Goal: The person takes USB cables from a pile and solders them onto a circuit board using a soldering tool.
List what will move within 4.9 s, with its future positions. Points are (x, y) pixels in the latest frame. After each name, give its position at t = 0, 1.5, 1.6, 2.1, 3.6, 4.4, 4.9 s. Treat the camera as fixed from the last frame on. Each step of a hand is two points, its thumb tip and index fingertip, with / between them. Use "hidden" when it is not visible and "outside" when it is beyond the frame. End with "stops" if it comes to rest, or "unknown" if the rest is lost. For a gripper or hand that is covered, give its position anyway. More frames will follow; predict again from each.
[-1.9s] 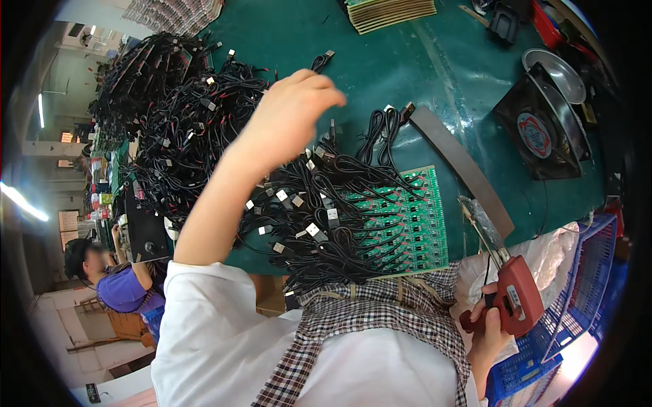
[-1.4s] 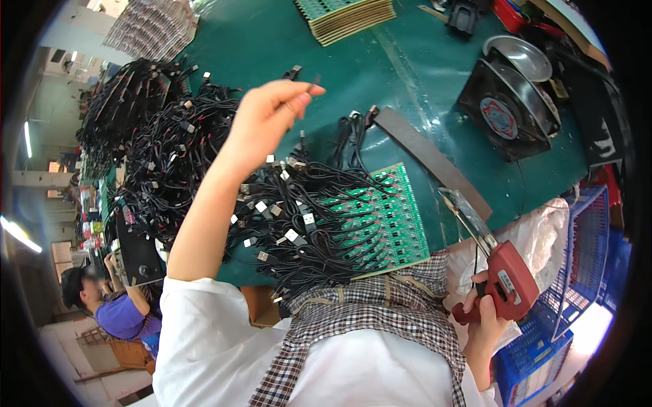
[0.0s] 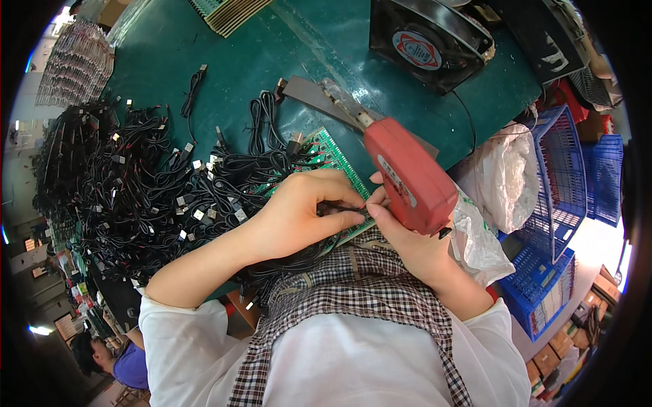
red soldering gun: (405, 173) (451, 226) (451, 226) (468, 226) (450, 237) (460, 232) (447, 233)
black USB cable: (273, 162) (324, 168) stops
left hand: (352, 217)/(355, 208) (321, 171)/(319, 166) (321, 170)/(319, 165) (320, 168)/(317, 164) (327, 174)/(324, 170) stops
right hand: (374, 212)/(391, 153) (423, 257)/(425, 220) (423, 256)/(426, 220) (441, 254)/(446, 212) (421, 266)/(424, 233) (433, 258)/(437, 226) (420, 260)/(423, 227)

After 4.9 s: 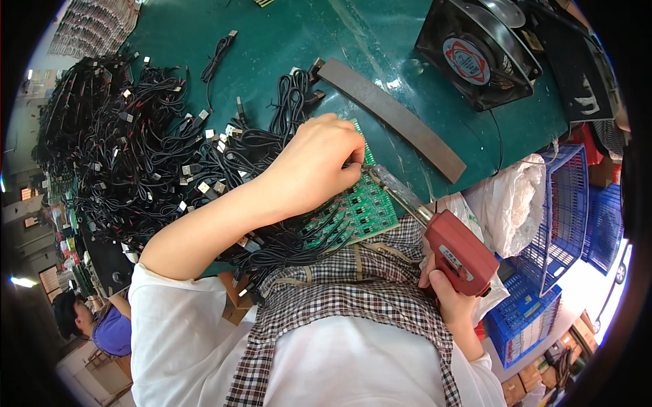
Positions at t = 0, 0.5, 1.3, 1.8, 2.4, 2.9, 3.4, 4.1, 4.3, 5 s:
red soldering gun: (458, 250) (548, 284) (573, 230) (569, 245) (559, 277) (492, 223) (474, 217) (492, 231) (492, 237) (495, 248)
black USB cable: (216, 59) (216, 59) (223, 54) (231, 39) (248, 143) (309, 155) (303, 158) (265, 142) (268, 142) (278, 142)
left hand: (352, 165)/(350, 160) (348, 168)/(347, 163) (227, 76)/(221, 74) (252, 85)/(252, 79) (345, 160)/(348, 148) (409, 221)/(402, 227) (403, 235)/(399, 232) (344, 176)/(343, 169) (326, 161)/(327, 153) (346, 175)/(352, 165)
right hand: (429, 273)/(436, 240) (522, 286)/(534, 251) (558, 230)/(568, 218) (555, 244)/(567, 230) (541, 277)/(557, 252) (414, 240)/(472, 178) (415, 229)/(467, 175) (453, 254)/(471, 212) (455, 262)/(469, 216) (457, 271)/(465, 233)

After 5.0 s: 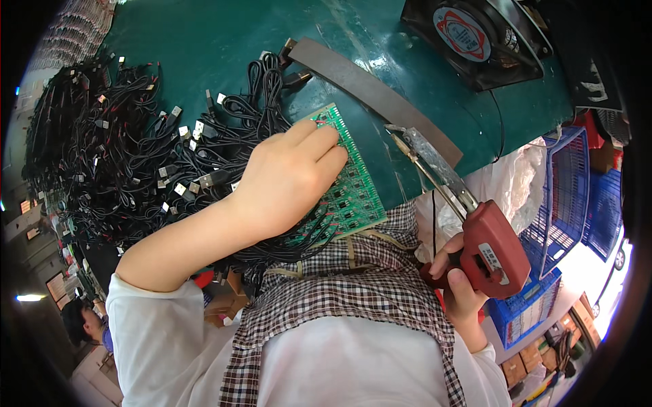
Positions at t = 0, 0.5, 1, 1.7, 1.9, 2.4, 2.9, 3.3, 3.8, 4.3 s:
red soldering gun: (492, 246) (485, 251) (479, 251) (478, 254) (476, 254) (470, 248) (470, 248) (469, 250) stops
black USB cable: (250, 137) (238, 148) (241, 153) (235, 143) (235, 140) (235, 144) (233, 149) stops
left hand: (327, 167)/(332, 156) (327, 164)/(325, 158) (327, 169)/(327, 162) (316, 166)/(324, 160) (313, 164)/(324, 158) (312, 176)/(329, 164) (315, 175)/(334, 161) (317, 176)/(327, 169) (320, 175)/(331, 166) (319, 175)/(331, 164)
right hand: (450, 271)/(460, 227) (445, 280)/(455, 231) (441, 279)/(456, 225) (442, 280)/(458, 229) (441, 279)/(454, 229) (435, 278)/(442, 233) (434, 278)/(444, 232) (435, 275)/(449, 225) (430, 281)/(444, 234) (430, 278)/(443, 229)

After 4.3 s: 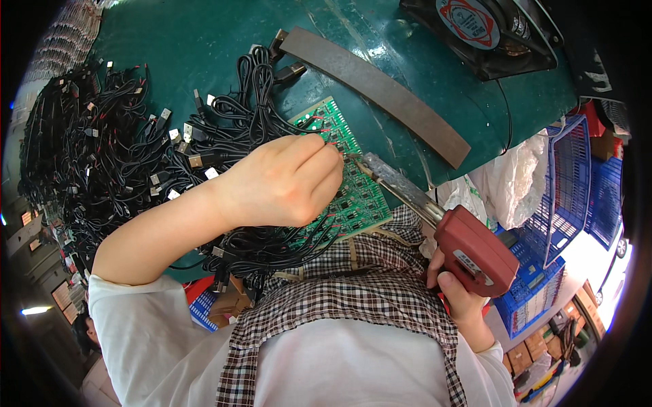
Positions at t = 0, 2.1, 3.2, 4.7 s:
black USB cable: (226, 152) hidden (220, 171) (230, 175)

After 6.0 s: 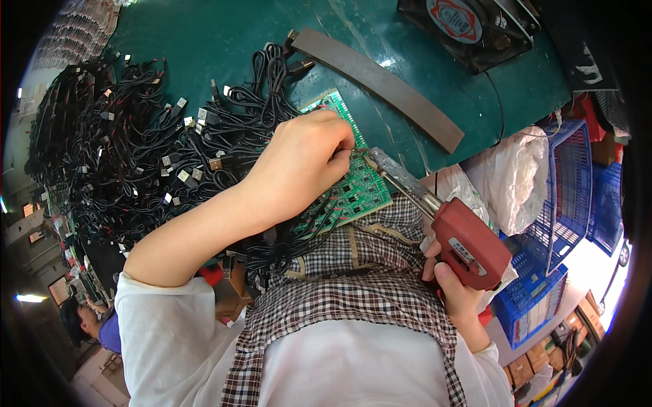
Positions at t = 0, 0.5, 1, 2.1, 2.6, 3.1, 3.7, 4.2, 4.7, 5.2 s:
red soldering gun: (468, 241) (470, 238) (568, 210) (569, 178) (575, 215) (577, 224) (508, 239) (478, 245) (487, 242) (474, 247)
black USB cable: hidden hidden hidden (148, 75) (203, 65) (214, 80) (281, 118) (285, 120) stops
left hand: (341, 155)/(343, 146) (341, 151)/(355, 112) (331, 163)/(339, 136) (175, 69)/(167, 70) (208, 59)/(211, 51) (222, 42)/(226, 35) (326, 174)/(343, 157) (326, 181)/(345, 161) stops
right hand: (437, 266)/(447, 222) (436, 262)/(444, 223) (557, 222)/(557, 186) (567, 194)/(569, 165) (570, 227)/(573, 200) (567, 240)/(572, 212) (477, 268)/(495, 214) (439, 273)/(453, 224) (450, 272)/(460, 225) (435, 278)/(446, 229)

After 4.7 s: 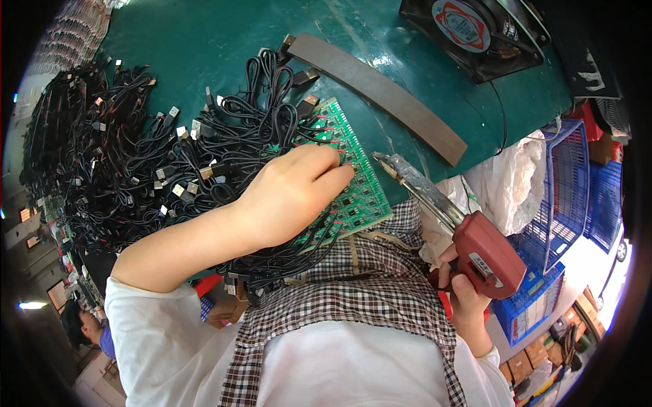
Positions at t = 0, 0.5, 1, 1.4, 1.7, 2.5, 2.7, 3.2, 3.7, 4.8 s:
red soldering gun: (486, 252) (472, 256) (463, 261) (479, 258) (472, 259) (473, 259) (487, 253) (485, 244) (488, 251) (483, 263)
black USB cable: hidden hidden hidden hidden hidden hidden hidden (122, 104) (164, 108) (304, 129)
left hand: (329, 185)/(347, 171) (328, 189)/(347, 174) (329, 189)/(346, 174) (329, 188)/(345, 174) (330, 194)/(349, 178) (326, 200)/(348, 177) (340, 204)/(347, 187) (141, 118)/(124, 128) (161, 84)/(154, 66) (327, 200)/(346, 180)
right hand: (449, 282)/(460, 234) (434, 286)/(445, 238) (427, 286)/(441, 243) (439, 288)/(452, 239) (439, 290)/(452, 242) (438, 284)/(446, 243) (455, 278)/(463, 244) (461, 266)/(471, 232) (461, 270)/(473, 234) (447, 290)/(462, 239)

